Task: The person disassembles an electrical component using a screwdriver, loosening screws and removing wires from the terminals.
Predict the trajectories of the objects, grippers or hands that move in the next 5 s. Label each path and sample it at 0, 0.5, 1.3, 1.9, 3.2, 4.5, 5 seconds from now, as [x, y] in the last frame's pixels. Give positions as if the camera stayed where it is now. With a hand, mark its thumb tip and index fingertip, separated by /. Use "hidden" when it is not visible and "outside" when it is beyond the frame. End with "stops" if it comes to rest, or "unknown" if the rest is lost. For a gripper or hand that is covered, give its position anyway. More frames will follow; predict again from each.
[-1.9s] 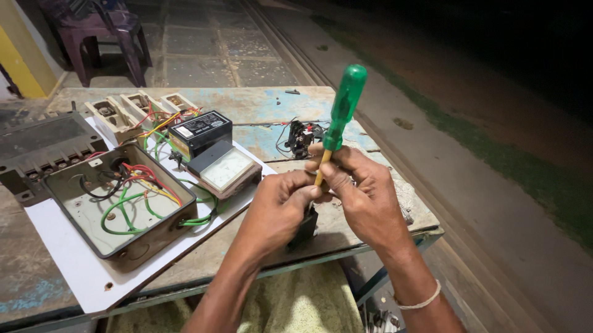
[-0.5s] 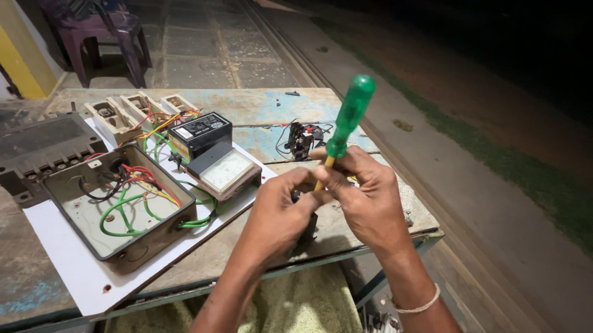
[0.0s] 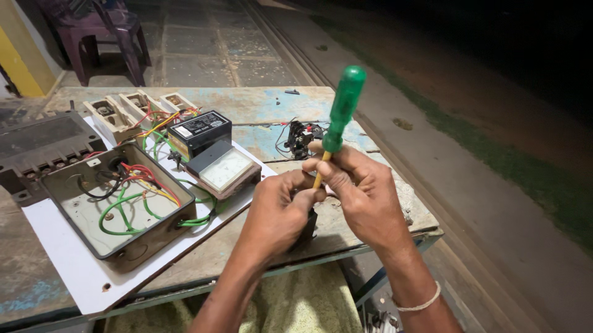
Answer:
green-handled screwdriver: [334, 139] [369, 126] [320, 212] [316, 215] [337, 185] [318, 151] [320, 152]
black contactor block: [307, 228] [295, 212] [289, 218] [287, 219] [290, 204] [293, 208] [290, 204]
black contactor cover: hidden [293, 198] [285, 189] [285, 190] [295, 174] [339, 181] [314, 166]
left hand: [315, 193]/[324, 191] [312, 236]/[276, 179] [309, 222]/[271, 174] [304, 223]/[269, 173] [313, 197]/[266, 153] [307, 225]/[271, 176] [300, 231]/[289, 178]
right hand: [321, 165]/[312, 149] [357, 150]/[351, 144] [309, 217]/[311, 204] [311, 219]/[311, 205] [319, 185]/[330, 194] [316, 167]/[321, 156] [321, 167]/[324, 148]

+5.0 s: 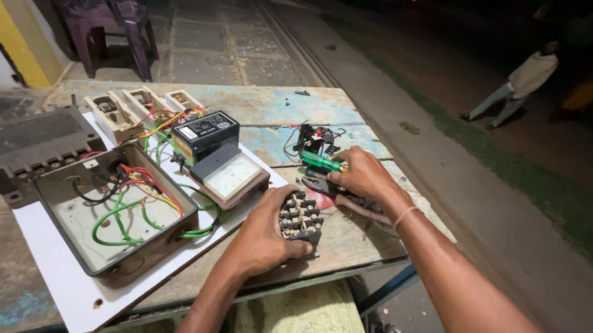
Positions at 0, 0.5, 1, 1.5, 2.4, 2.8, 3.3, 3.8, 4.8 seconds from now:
green-handled screwdriver: [334, 166] [343, 180] [306, 207] [306, 218] stops
black contactor block: [298, 219] [291, 225] [282, 229] [284, 238] [280, 244] [280, 245] [280, 245] [280, 247] [280, 252]
left hand: [308, 250]/[298, 191] [292, 257]/[297, 196] [285, 262]/[290, 198] [288, 272]/[289, 201] [276, 248]/[283, 207] [281, 254]/[288, 210] [282, 253]/[288, 212] [286, 256]/[288, 214] [283, 266]/[287, 220]
right hand: [331, 178]/[335, 157] [343, 184]/[337, 184] [312, 219]/[320, 214] [306, 214]/[304, 214] [293, 248]/[297, 233] [296, 247]/[301, 241] [296, 251]/[299, 242] [295, 254]/[297, 243] [299, 260]/[298, 251]

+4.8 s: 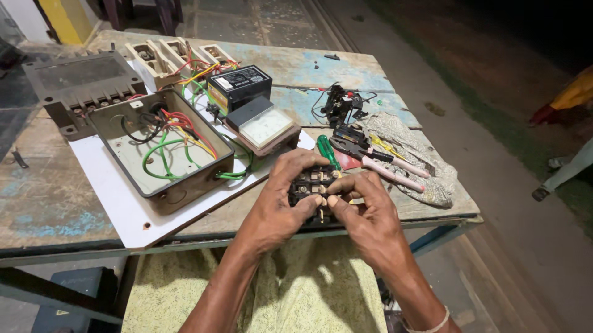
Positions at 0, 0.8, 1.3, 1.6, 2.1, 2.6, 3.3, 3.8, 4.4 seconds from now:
left hand: [316, 205]/[324, 164] [323, 203]/[315, 165] [319, 203]/[314, 167] [320, 201]/[317, 166] [323, 195]/[317, 163] [317, 194]/[318, 158] [319, 183]/[315, 163] [324, 189]/[315, 169] [320, 190]/[313, 169]
right hand: [331, 204]/[330, 195] [333, 207]/[331, 192] [328, 210]/[329, 198] [337, 208]/[340, 194] [335, 204]/[337, 193] [342, 203]/[344, 193] [340, 182]/[345, 179] [331, 189]/[340, 184] [331, 189]/[338, 182]

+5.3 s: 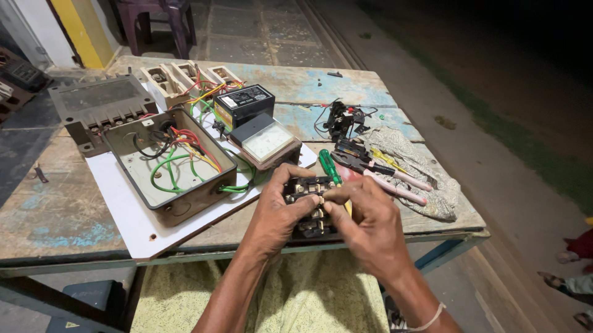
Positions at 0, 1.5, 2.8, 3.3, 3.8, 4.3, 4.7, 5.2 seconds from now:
right hand: [331, 209]/[326, 199] [336, 206]/[333, 197] [324, 195]/[337, 190] [328, 197]/[329, 189] [331, 199]/[327, 187] [327, 198]/[323, 190] [331, 197]/[326, 192] [327, 200]/[326, 186]

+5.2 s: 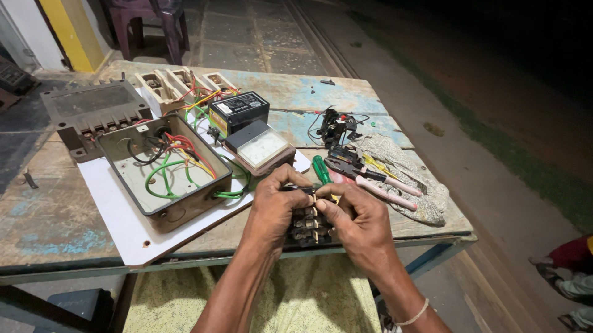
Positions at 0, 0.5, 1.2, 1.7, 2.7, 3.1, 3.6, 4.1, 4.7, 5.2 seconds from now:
black contactor block: [309, 218] [308, 217] [308, 212] [310, 202] [309, 201] [308, 200] [310, 199] [308, 201] [312, 199] [321, 209]
small metal contact strip: hidden [315, 195] [391, 177] [365, 189] [347, 179] [349, 185] [355, 180] [353, 181] [336, 190] [323, 189]
left hand: [308, 199]/[305, 190] [308, 198]/[305, 189] [305, 192]/[305, 184] [304, 181]/[305, 181] [299, 174]/[302, 177] [299, 173]/[302, 177] [298, 172]/[303, 180] [291, 170]/[303, 175] [292, 173]/[295, 175] [318, 196]/[320, 184]
right hand: [320, 205]/[319, 190] [324, 200]/[323, 192] [407, 178]/[397, 185] [365, 191]/[375, 202] [361, 189]/[349, 180] [357, 186]/[347, 184] [360, 178]/[348, 187] [359, 183]/[354, 192] [344, 190]/[336, 195] [331, 188]/[326, 195]

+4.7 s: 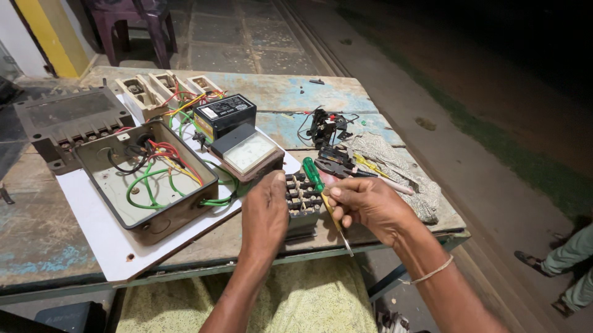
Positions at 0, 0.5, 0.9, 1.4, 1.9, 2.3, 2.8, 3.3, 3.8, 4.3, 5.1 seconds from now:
black contactor block: [302, 200] [310, 211] stops
small metal contact strip: [327, 190] [313, 189] [309, 187] [309, 180] [306, 184] [299, 181] [300, 180] [305, 178] stops
left hand: [281, 174]/[285, 175] [307, 197]/[309, 185] [304, 195]/[302, 193] [307, 183]/[297, 193] [301, 191]/[299, 190] [296, 188]/[297, 189] [295, 182]/[298, 192] [300, 179]/[301, 185] [303, 180]/[307, 184] [302, 180]/[308, 183] [304, 176]/[309, 188]
right hand: [335, 189]/[327, 194] [320, 188]/[316, 195] [316, 192]/[309, 200] [319, 179]/[311, 179] [314, 184]/[309, 177] [312, 191]/[301, 179] [308, 191]/[302, 176] [311, 188]/[307, 171] [314, 187]/[310, 172] [314, 188]/[311, 173] [310, 190]/[310, 175]

